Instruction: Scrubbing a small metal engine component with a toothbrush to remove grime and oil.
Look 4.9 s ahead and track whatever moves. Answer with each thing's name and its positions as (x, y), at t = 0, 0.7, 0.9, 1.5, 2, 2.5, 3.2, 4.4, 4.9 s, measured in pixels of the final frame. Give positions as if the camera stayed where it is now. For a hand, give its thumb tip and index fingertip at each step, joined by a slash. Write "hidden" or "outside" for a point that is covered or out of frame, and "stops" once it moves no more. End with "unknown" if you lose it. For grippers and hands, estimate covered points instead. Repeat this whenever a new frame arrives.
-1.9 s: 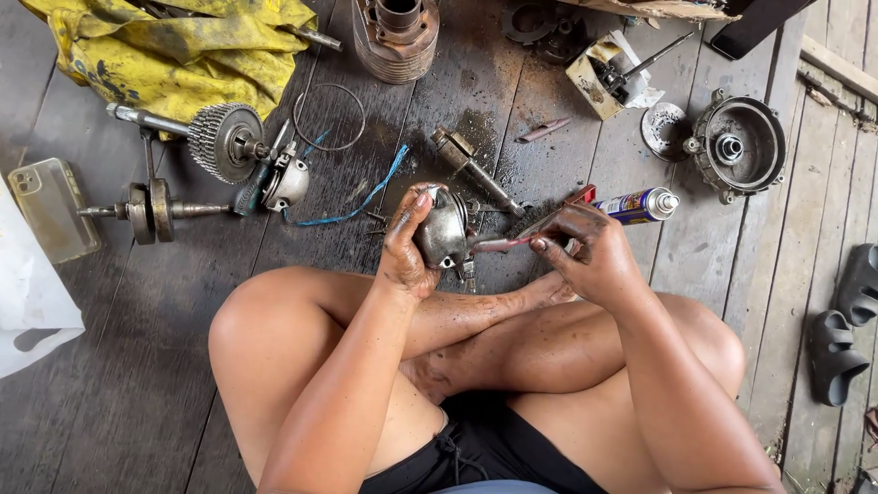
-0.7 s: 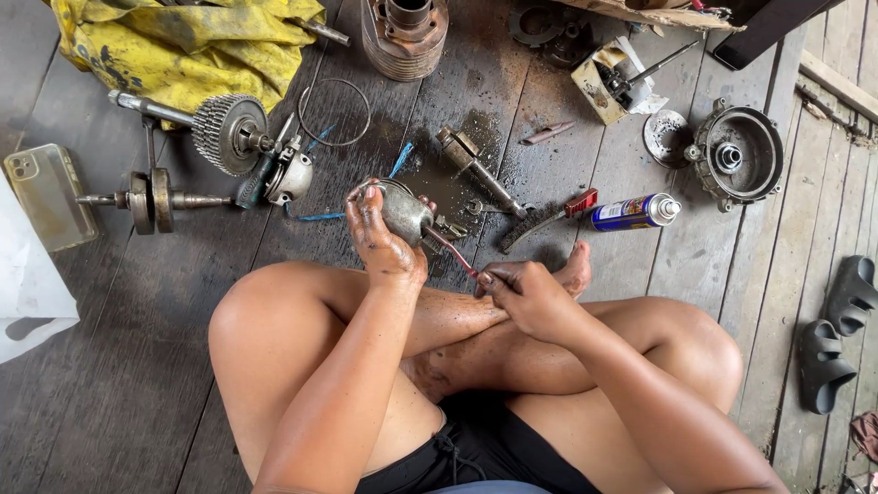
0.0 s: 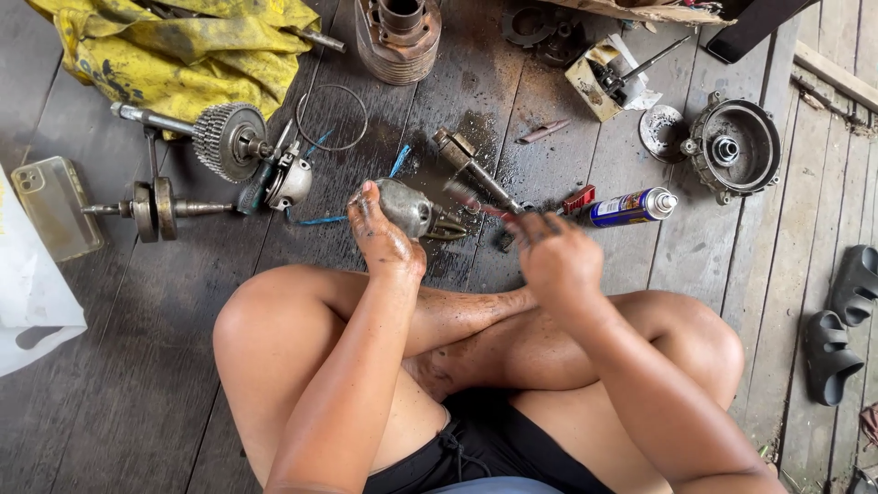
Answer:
small silver engine component: (406, 210) (417, 212) (436, 215) (440, 211) (435, 214) (449, 218) (461, 216) (428, 198) (466, 235)
red toothbrush: (499, 214) (488, 265) (490, 240) (515, 232) (529, 220) (513, 239) (496, 218) (495, 221) (521, 225)
left hand: (369, 172)/(370, 185) (386, 173)/(384, 183) (435, 176)/(417, 182) (461, 182)/(431, 182) (449, 176)/(425, 182) (454, 178)/(432, 185) (449, 187)/(446, 184) (410, 174)/(423, 176) (479, 220)/(473, 227)
right hand: (510, 226)/(532, 229) (503, 264)/(512, 259) (500, 239)/(510, 235) (530, 228)/(545, 226) (546, 226)/(560, 216) (529, 236)/(559, 246) (508, 238)/(505, 225) (515, 249)/(512, 240) (534, 212)/(552, 214)

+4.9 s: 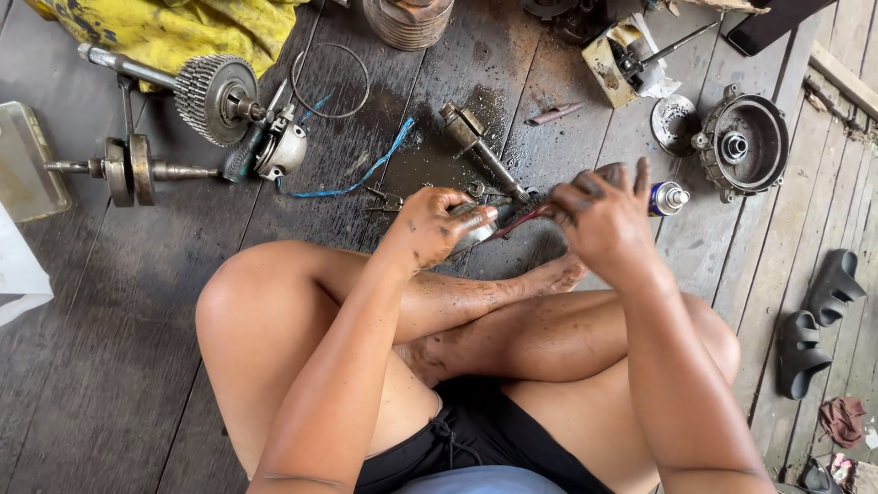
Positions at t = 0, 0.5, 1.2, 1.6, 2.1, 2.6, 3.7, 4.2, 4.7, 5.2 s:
small silver engine component: (473, 224) (457, 224) (467, 231) (474, 237) (456, 207) (432, 199) (427, 205) (453, 206) (454, 223) (447, 216)
red toothbrush: (528, 217) (564, 208) (546, 212) (520, 233) (552, 219) (512, 195) (502, 201) (488, 236) (511, 226) (516, 231)
left hand: (490, 209)/(480, 215) (471, 206)/(462, 217) (480, 216)/(473, 224) (486, 225)/(484, 229) (467, 194)/(461, 197) (402, 174)/(423, 171) (402, 182)/(415, 182) (431, 175)/(441, 183) (445, 187)/(455, 197) (419, 187)/(445, 173)
right hand: (544, 204)/(561, 208) (601, 214)/(608, 200) (569, 212)/(573, 207) (539, 223)/(542, 219) (572, 221)/(579, 212) (526, 208)/(527, 223) (517, 213)/(520, 222) (507, 225)/(505, 227) (524, 211)/(538, 223) (529, 213)/(541, 219)

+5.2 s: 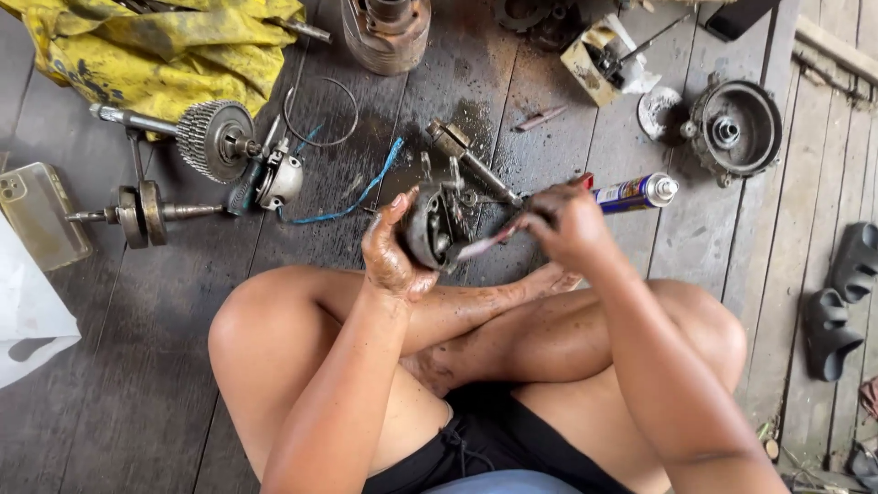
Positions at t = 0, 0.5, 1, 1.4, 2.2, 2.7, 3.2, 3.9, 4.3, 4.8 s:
small silver engine component: (434, 225) (381, 207) (381, 209) (395, 218) (413, 231) (418, 228) (431, 224) (450, 238) (447, 236) (432, 234)
red toothbrush: (508, 233) (478, 240) (472, 245) (474, 248) (439, 341) (440, 345) (503, 270) (496, 258) (509, 244) (493, 265)
left hand: (403, 200)/(428, 184) (372, 207)/(357, 178) (342, 197)/(358, 173) (353, 210)/(376, 171) (377, 216)/(396, 188) (386, 217)/(406, 187) (409, 211)/(421, 190) (464, 219)/(465, 220) (439, 199)/(450, 206) (401, 193)/(436, 193)
right hand: (519, 214)/(532, 219) (499, 247)/(507, 242) (487, 252)/(494, 254) (491, 252)/(504, 239) (458, 305)/(443, 266) (461, 309)/(444, 266) (529, 278)/(535, 260) (503, 244)/(537, 235) (523, 238)/(548, 241) (514, 254)/(535, 239)

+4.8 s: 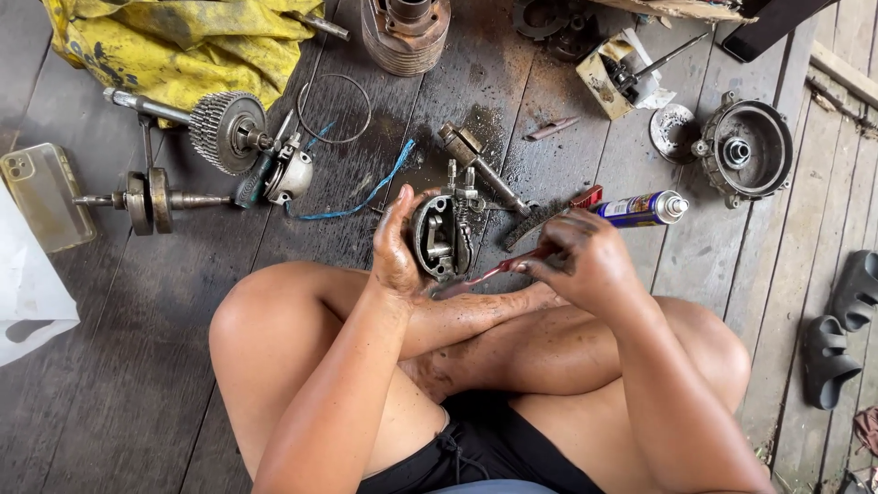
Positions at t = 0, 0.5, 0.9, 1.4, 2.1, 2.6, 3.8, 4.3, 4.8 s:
small silver engine component: (442, 236) (446, 237) (442, 231) (451, 220) (432, 207) (410, 212) (429, 217) (444, 227) (439, 211)
red toothbrush: (501, 269) (524, 240) (529, 231) (510, 243) (500, 223) (507, 243) (523, 268) (512, 292) (551, 212)
left hand: (413, 193)/(448, 194) (416, 190)/(450, 194) (399, 193)/(439, 195) (458, 206)/(458, 203) (435, 187)/(429, 194) (384, 180)/(406, 175) (402, 182)/(417, 183) (426, 191)/(436, 201) (456, 199)/(449, 200)
right hand: (523, 259)/(545, 245) (548, 237)/(575, 232) (552, 234)/(583, 228) (527, 248)/(556, 250) (521, 234)/(541, 240) (543, 251)/(552, 250) (548, 277)/(558, 259) (531, 296)/(512, 258) (565, 235)/(547, 229)

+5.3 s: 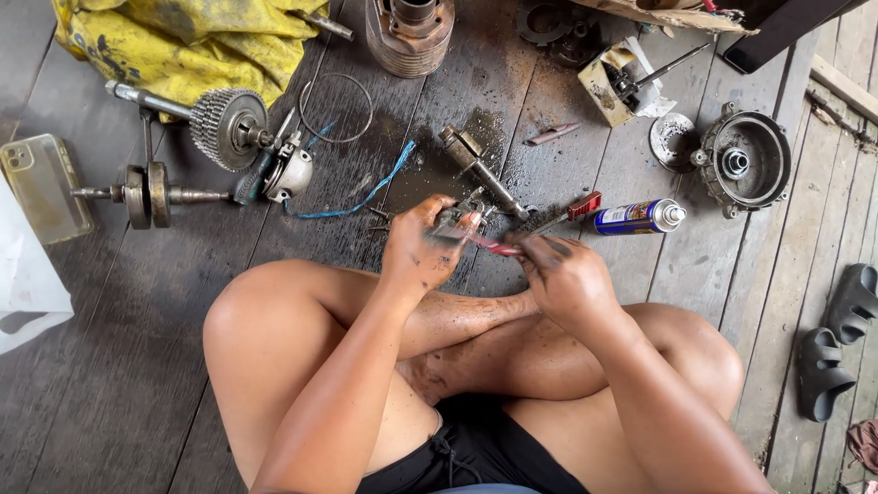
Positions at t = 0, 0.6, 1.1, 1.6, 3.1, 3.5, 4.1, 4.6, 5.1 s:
small silver engine component: (456, 224) (458, 223) (471, 226) (477, 225) (479, 227) (484, 230) (448, 222) (452, 228) (445, 233)
red toothbrush: (494, 246) (510, 217) (533, 196) (592, 208) (547, 209) (552, 217) (761, 232) (570, 222) (556, 247)
left hand: (442, 200)/(450, 204) (456, 204)/(465, 199) (486, 220)/(441, 158) (499, 220)/(423, 151) (512, 228)/(437, 147) (508, 233)/(450, 158) (420, 211)/(440, 189) (430, 209)/(447, 191) (412, 207)/(448, 192)
right hand: (515, 255)/(517, 252) (540, 234)/(547, 221) (543, 221)/(548, 221) (557, 196)/(554, 200) (564, 221)/(560, 200) (551, 211)/(554, 208) (630, 227)/(621, 203) (606, 249)/(565, 240) (568, 261)/(561, 257)

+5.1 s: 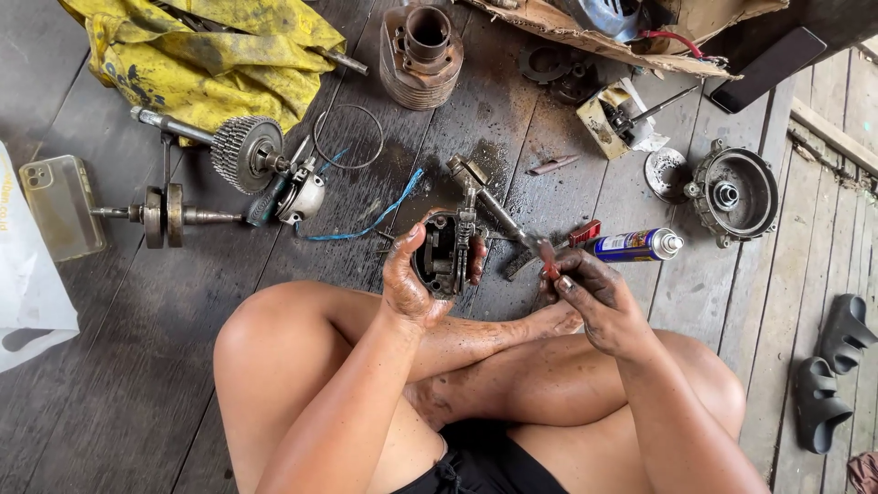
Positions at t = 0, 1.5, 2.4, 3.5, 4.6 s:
small silver engine component: (446, 252) (467, 250) (417, 242) (411, 239) hidden
red toothbrush: (550, 265) (491, 273) (436, 249) (443, 261) (479, 277)
left hand: (415, 227)/(448, 214) (495, 255)/(479, 220) (406, 208)/(397, 204) (409, 214)/(397, 208) unknown
right hand: (562, 278)/(556, 275) (513, 288)/(513, 277) (584, 383)/(613, 364) (472, 354)/(477, 289) (506, 272)/(508, 265)

